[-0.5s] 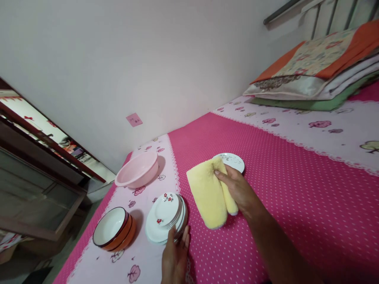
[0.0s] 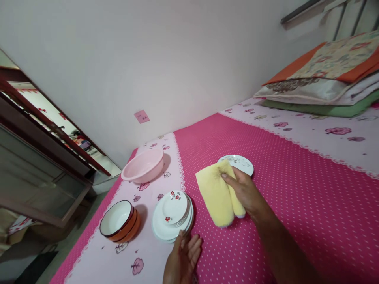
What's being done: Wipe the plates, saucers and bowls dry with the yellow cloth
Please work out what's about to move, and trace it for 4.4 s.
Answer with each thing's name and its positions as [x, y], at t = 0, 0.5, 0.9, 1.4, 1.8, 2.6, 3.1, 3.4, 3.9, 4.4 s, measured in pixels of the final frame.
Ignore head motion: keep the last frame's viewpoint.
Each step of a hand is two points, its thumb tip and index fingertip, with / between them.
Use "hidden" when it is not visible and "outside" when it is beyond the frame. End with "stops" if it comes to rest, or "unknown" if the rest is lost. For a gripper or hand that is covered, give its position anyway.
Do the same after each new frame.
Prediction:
yellow cloth: [219, 192] [221, 191] [216, 200] [211, 211] [211, 212] [209, 204] [207, 189] [185, 212] [195, 189] [179, 216]
white saucer with red flowers: [175, 207] [175, 207] [174, 206] [173, 207] [166, 207] [182, 197] [182, 201] [180, 198] [197, 210] [182, 199]
left hand: [186, 231]/[190, 231] [161, 223]/[156, 225] [165, 209]/[160, 209] [163, 207]/[159, 208] [156, 201]/[149, 201] [170, 203]/[170, 190] [167, 198]/[172, 188] [167, 197]/[179, 192] [182, 198]/[190, 189] [167, 199]/[180, 198]
right hand: [220, 172]/[217, 169] [220, 174]/[219, 172] [216, 188]/[212, 190] [209, 209]/[206, 202] [211, 210]/[210, 206] [204, 194]/[202, 188] [209, 183]/[208, 177] [193, 219]/[180, 220] [204, 198]/[190, 191] [191, 225]/[180, 223]

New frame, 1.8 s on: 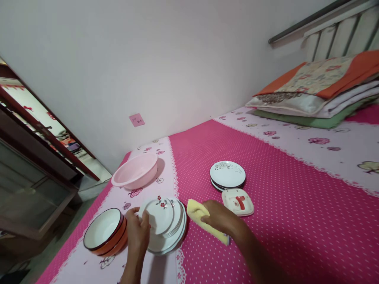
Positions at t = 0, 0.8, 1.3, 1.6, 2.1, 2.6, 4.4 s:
yellow cloth: [204, 220] [203, 211] [201, 196] [179, 220] [189, 196] [173, 225] [166, 219]
white saucer with red flowers: [159, 215] [175, 205] [175, 209] [174, 205] [191, 218] [176, 206] hidden
left hand: [148, 208]/[141, 209] [163, 210]/[164, 197] [160, 206]/[166, 195] [160, 204]/[173, 200] [176, 205]/[184, 196] [160, 207]/[174, 206] unknown
right hand: [205, 218]/[204, 214] [198, 201]/[196, 195] [203, 190]/[203, 184] [186, 228]/[173, 230] [198, 206]/[184, 199] [185, 235]/[173, 233] [161, 232]/[155, 225]

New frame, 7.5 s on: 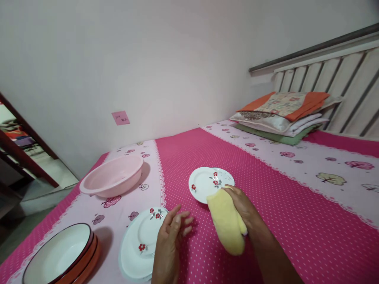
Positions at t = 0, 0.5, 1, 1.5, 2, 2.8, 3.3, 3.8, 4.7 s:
yellow cloth: [226, 221] [232, 212] [231, 215] [237, 213] [202, 233] [196, 235] [199, 210] [193, 202] [170, 226]
white saucer with red flowers: [205, 185] [217, 180] [217, 180] [216, 183] stops
white saucer with red flowers: [151, 230] [151, 230] [151, 230] [151, 230] [153, 231] [144, 234] [152, 224] [169, 221] [190, 218]
left hand: [181, 213]/[181, 206] [178, 213]/[181, 210] [176, 214]/[179, 211] [133, 219]/[133, 217] [141, 230]/[132, 231] [131, 226]/[130, 226] [140, 223]/[146, 213] [149, 218]/[161, 205] [168, 223]/[172, 219]
right hand: [220, 188]/[221, 193] [231, 188]/[231, 194] [228, 185]/[227, 192] [232, 180]/[224, 186] [193, 205]/[194, 206] [191, 229]/[190, 225] [200, 203]/[198, 196] [199, 204]/[192, 196] [174, 233]/[167, 236]

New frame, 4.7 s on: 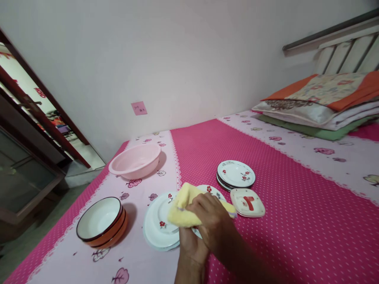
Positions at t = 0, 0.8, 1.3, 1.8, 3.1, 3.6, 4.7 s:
yellow cloth: [189, 207] [183, 213] [201, 209] [199, 192] [195, 204] [176, 226] [170, 239]
white saucer with red flowers: [207, 204] [194, 205] [186, 207] [205, 220] [200, 221] [186, 203] hidden
right hand: [194, 214]/[187, 215] [191, 219]/[184, 221] [213, 217]/[200, 209] [205, 201]/[197, 201] [207, 212]/[199, 214] [169, 248]/[159, 235] [181, 243]/[175, 250]

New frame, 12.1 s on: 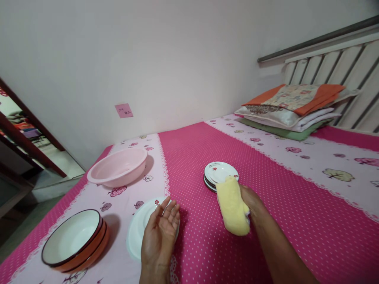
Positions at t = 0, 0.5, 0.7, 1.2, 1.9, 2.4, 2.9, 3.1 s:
yellow cloth: hidden [233, 207] [226, 211] [204, 221] [198, 224] [201, 204] [197, 191] [182, 214]
white saucer with red flowers: [153, 213] [153, 213] [153, 213] [153, 221] [152, 222] [160, 215] [179, 212] [179, 213]
left hand: [162, 208]/[167, 199] [138, 211]/[143, 204] [128, 211]/[132, 208] [146, 219]/[140, 221] [141, 215]/[137, 215] [155, 208]/[157, 201] [164, 202]/[172, 195] [164, 203]/[178, 195]

